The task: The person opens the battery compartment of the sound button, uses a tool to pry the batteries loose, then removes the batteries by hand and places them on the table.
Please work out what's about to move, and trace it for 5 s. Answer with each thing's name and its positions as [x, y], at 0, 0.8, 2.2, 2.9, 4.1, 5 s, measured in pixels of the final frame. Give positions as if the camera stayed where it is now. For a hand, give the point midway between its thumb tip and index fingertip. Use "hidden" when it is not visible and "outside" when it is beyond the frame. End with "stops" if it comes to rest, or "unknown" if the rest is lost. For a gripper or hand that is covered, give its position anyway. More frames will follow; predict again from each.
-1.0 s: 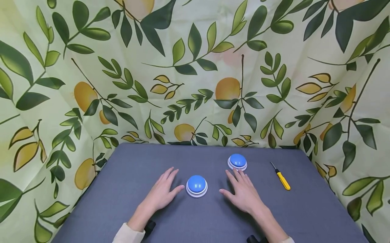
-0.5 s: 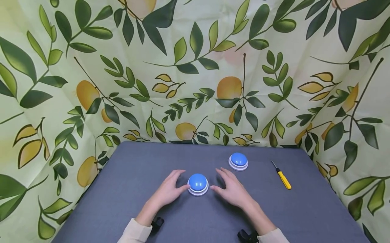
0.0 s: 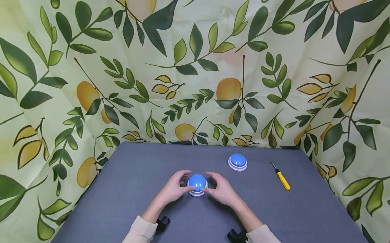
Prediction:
blue and white sound button: [197, 184] [198, 184] [208, 170] [209, 169] [211, 167] [216, 165]
left hand: [194, 181] [196, 183] [205, 168] [206, 165] [207, 162] [214, 165]
right hand: [206, 183] [203, 184] [214, 170] [214, 171] [218, 167] [224, 163]

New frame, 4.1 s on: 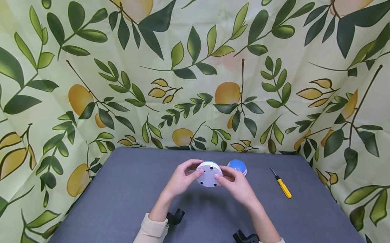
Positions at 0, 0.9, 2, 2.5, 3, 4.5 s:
white battery cover: hidden [220, 169] [215, 169] [218, 171] hidden [210, 165]
left hand: [205, 169] [213, 172] [214, 176] [217, 177] [218, 178] [211, 174]

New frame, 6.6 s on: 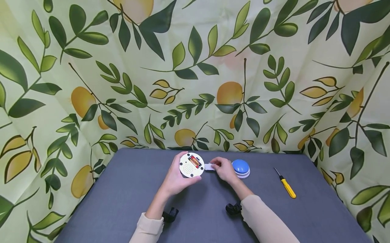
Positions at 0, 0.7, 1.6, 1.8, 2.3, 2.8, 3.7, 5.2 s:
right hand: [213, 165] [213, 169] [222, 177] [227, 178] [245, 181] [268, 184] [289, 186] [295, 181]

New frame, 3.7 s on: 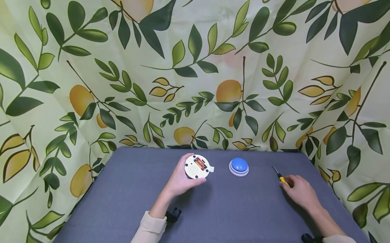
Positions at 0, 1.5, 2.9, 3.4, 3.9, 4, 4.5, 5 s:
blue and white sound button: [197, 167] [198, 167] [199, 169] [200, 169] [201, 169] [201, 169] [202, 170] [204, 173]
yellow-handled screwdriver: [283, 180] [286, 177] [265, 168] [254, 162] [245, 161] [244, 160] [244, 160] [241, 169]
left hand: [201, 168] [202, 169] [203, 169] [204, 170] [205, 171] [205, 171] [206, 171] [208, 174]
right hand: [287, 183] [293, 178] [269, 168] [259, 167] [251, 168] [250, 168] [245, 169] [242, 173]

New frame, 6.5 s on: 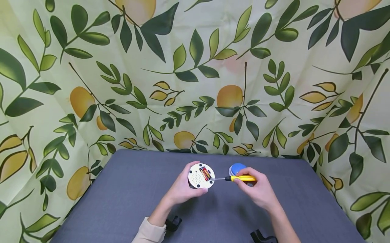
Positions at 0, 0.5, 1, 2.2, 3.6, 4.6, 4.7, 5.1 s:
blue and white sound button: [201, 176] [200, 175] [201, 176] [205, 182] [207, 184] [208, 185] stops
yellow-handled screwdriver: [234, 179] [233, 178] [236, 176] [230, 170] [231, 173] stops
left hand: [205, 178] [203, 176] [204, 177] [209, 182] [211, 185] stops
right hand: [239, 181] [237, 181] [241, 179] [234, 171] [235, 174] stops

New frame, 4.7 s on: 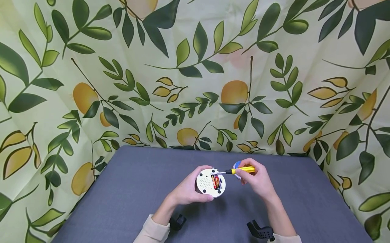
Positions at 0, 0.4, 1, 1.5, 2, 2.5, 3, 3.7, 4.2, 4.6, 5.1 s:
yellow-handled screwdriver: [234, 171] [235, 172] [235, 173] [235, 172] [236, 173] [236, 173] [236, 171] [246, 172] [261, 177] [274, 178] [288, 180]
right hand: [241, 171] [241, 172] [242, 172] [243, 171] [243, 172] [243, 172] [243, 170] [249, 173] [265, 178] [279, 182] [294, 185]

